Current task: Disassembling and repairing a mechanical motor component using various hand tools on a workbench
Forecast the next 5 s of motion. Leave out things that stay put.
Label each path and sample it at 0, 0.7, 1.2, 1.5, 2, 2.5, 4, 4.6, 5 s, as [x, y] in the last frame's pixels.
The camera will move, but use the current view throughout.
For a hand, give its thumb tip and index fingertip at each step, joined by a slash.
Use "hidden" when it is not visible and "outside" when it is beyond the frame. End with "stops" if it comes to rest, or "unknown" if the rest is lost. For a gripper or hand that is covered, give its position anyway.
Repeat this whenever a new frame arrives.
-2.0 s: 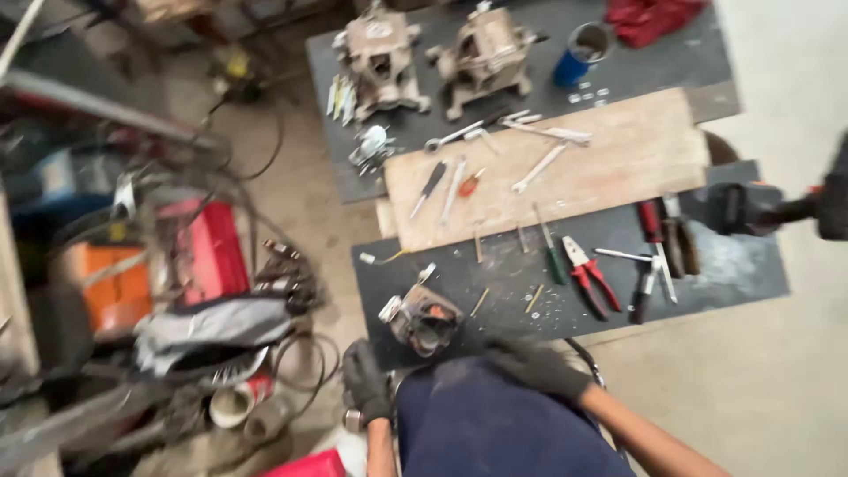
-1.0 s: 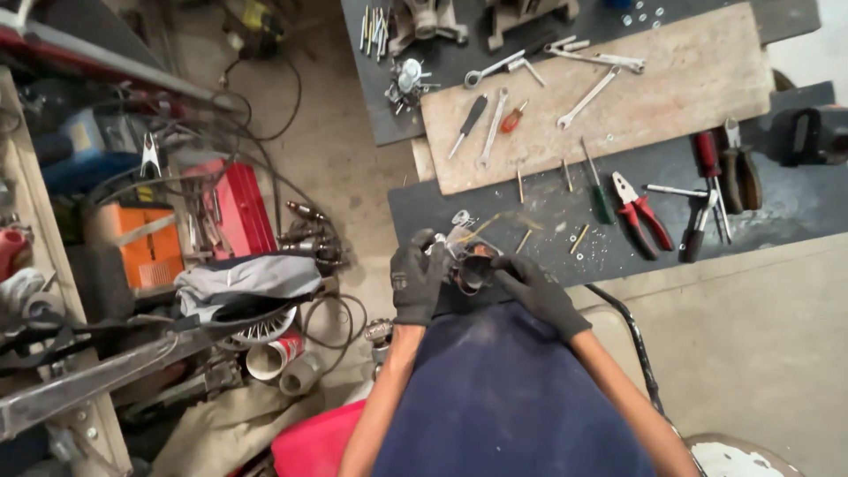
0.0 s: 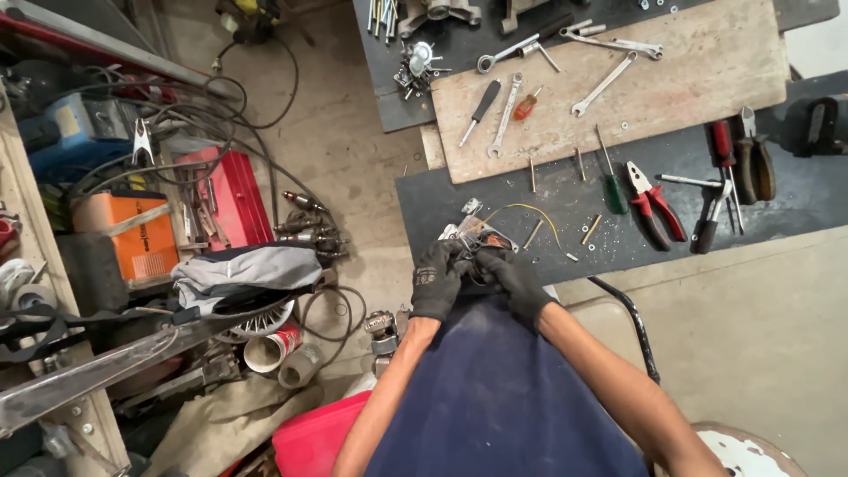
left hand: [468, 263]/[459, 250] [465, 252]/[463, 242] [465, 254]/[463, 243] [471, 260]/[463, 246] [471, 257]/[463, 246] [474, 256]/[462, 247] [488, 279]/[481, 285] [462, 266]/[451, 269] [462, 264]/[446, 267]
right hand: [476, 254]/[480, 268] [476, 255]/[480, 244] [471, 254]/[478, 258] [463, 248]/[477, 258] [475, 244]/[479, 250] [470, 248]/[474, 252] [478, 256]/[483, 261] [471, 256]/[475, 270] [471, 261]/[479, 269]

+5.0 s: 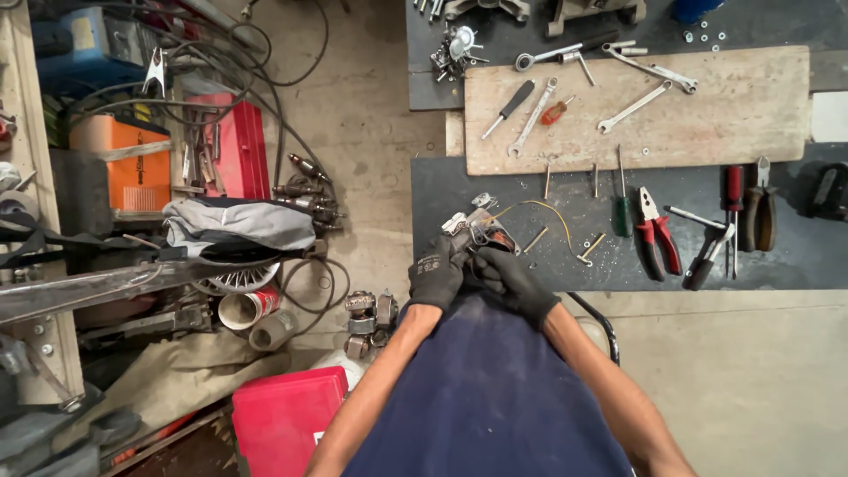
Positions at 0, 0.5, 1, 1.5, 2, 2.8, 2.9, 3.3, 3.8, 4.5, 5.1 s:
left hand: [465, 253]/[448, 253] [463, 254]/[452, 256] [459, 252]/[448, 251] [464, 251]/[452, 254] [462, 251]/[451, 252] [470, 256]/[457, 244] [469, 257]/[455, 235] [468, 255]/[459, 251] [470, 256]/[463, 241] [487, 260]/[470, 228] [487, 246]/[476, 235]
right hand: [476, 250]/[483, 261] [480, 247]/[481, 266] [468, 246]/[468, 260] [470, 247]/[476, 250] [479, 256]/[483, 266] [476, 258]/[484, 253] [485, 261]/[489, 257] [460, 260]/[476, 262] [486, 260]/[487, 256] [487, 231]/[490, 248] [488, 231]/[495, 249]

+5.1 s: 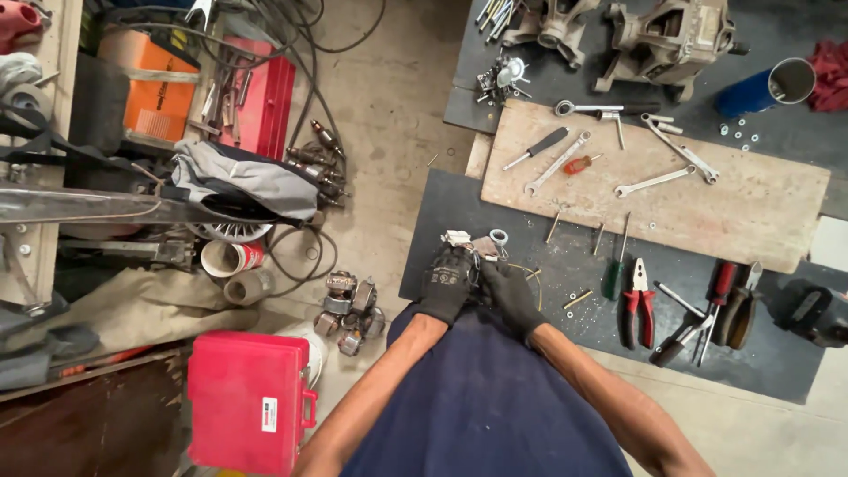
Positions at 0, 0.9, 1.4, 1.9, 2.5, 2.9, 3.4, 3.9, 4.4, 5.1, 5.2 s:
motor stator with copper windings: [480, 262] [473, 265] [473, 265] [478, 268] [488, 276] [497, 273] [481, 281] [476, 288] stops
wire harness with white connector: [457, 238] [466, 269] [499, 295] [493, 289] [501, 283] [507, 274] [469, 269] [463, 246] [468, 235] [462, 241] [450, 261]
left hand: [479, 269]/[471, 255] [475, 298]/[468, 299] [497, 322]/[507, 314] [476, 265]/[467, 249] [507, 259]/[476, 243] [480, 283]/[463, 285] [452, 295]/[444, 291] [498, 261]/[490, 255] [508, 272]/[505, 262] [485, 272]/[498, 259] [484, 272]/[499, 259]
right hand: [483, 258]/[486, 277] [524, 290]/[516, 288] [480, 338]/[480, 327] [480, 317]/[475, 307] [498, 284]/[511, 275] [497, 292]/[508, 243] [483, 290]/[507, 240] [478, 278]/[496, 265] [482, 260]/[492, 238] [473, 265]/[489, 238] [474, 265]/[490, 239]

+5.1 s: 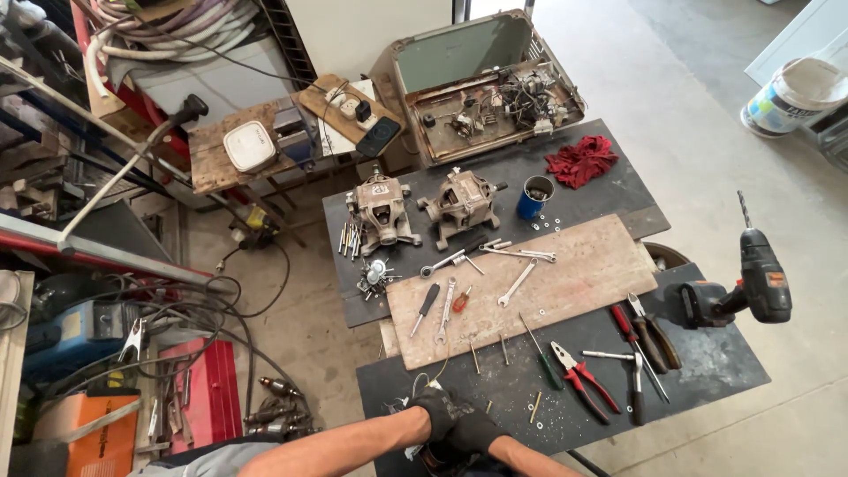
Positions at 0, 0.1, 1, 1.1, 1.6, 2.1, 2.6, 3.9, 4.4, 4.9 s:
motor stator with copper windings: [450, 456] [452, 457] [440, 455] [444, 439] [440, 439] [444, 451] [444, 451] hidden hidden hidden
wire harness with white connector: [416, 413] [416, 439] [409, 452] [439, 422] [438, 390] [442, 348] [477, 344] [495, 341] stops
left hand: [449, 430]/[456, 410] [449, 430]/[458, 409] [458, 425]/[457, 408] [493, 393]/[481, 394] [429, 348]/[431, 359] [442, 341]/[446, 370] [478, 384]/[483, 402] unknown
right hand: [437, 429]/[438, 396] [437, 429]/[439, 397] [468, 415]/[471, 420] [449, 383]/[455, 384] [424, 426]/[438, 406] [464, 389]/[455, 356] [477, 336]/[468, 342] [486, 345]/[472, 330] [479, 345]/[468, 327] [479, 345]/[468, 327]

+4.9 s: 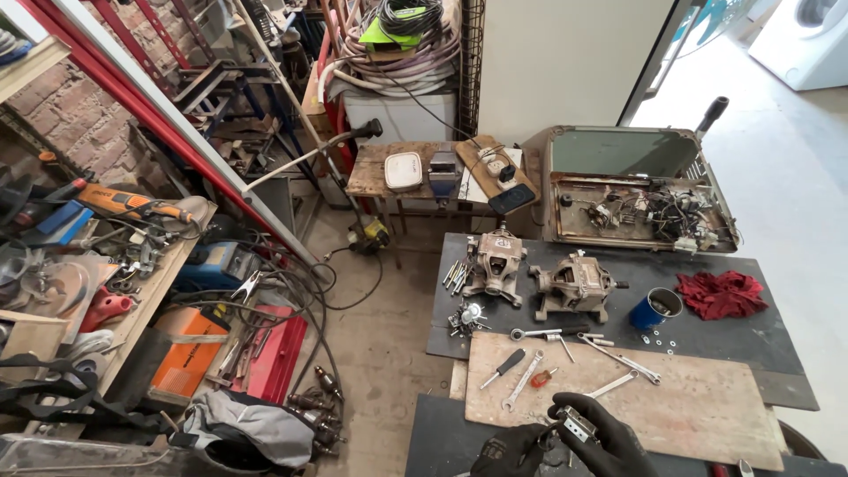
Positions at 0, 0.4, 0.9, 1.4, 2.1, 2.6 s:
wire harness with white connector: [576, 425] [581, 408] [604, 400] [618, 393] [631, 384] [626, 391]
left hand: [545, 440]/[558, 432] [539, 427]/[543, 419] [540, 447]/[552, 423] [541, 419]/[543, 438] [527, 423]/[530, 421] [526, 412]/[524, 397]
right hand: [561, 426]/[554, 403] [577, 415]/[574, 396] [610, 395]/[599, 389] [610, 395]/[614, 378] [626, 394]/[636, 370] [605, 409]/[628, 380]

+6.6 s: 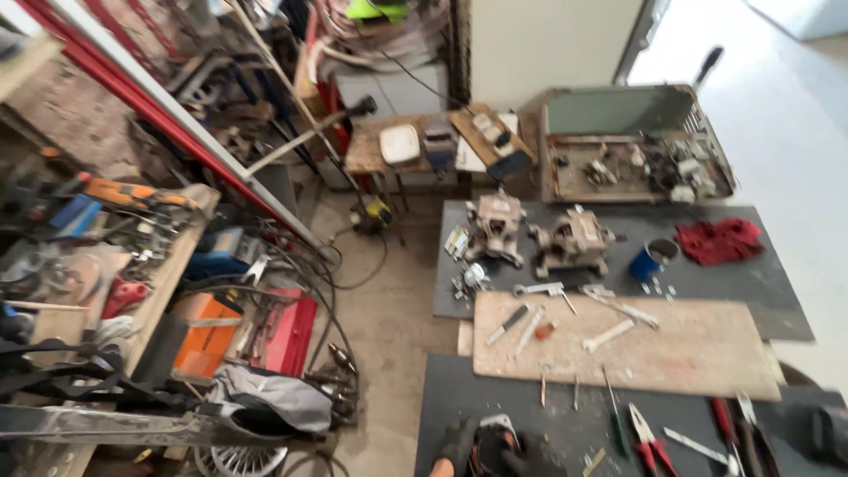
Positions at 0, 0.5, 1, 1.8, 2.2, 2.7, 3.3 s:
motor stator with copper windings: [494, 448] [513, 450] stops
left hand: [475, 413]/[472, 423] [497, 413]/[494, 410] [505, 426]/[501, 417] [506, 426]/[503, 418] [503, 429]/[500, 418] [504, 420]/[497, 423] outside
right hand: [507, 452]/[519, 440] [531, 436]/[538, 439] [544, 441]/[546, 438] [542, 446]/[547, 437] [541, 436]/[544, 439] [540, 424]/[526, 440] [528, 392]/[516, 417]

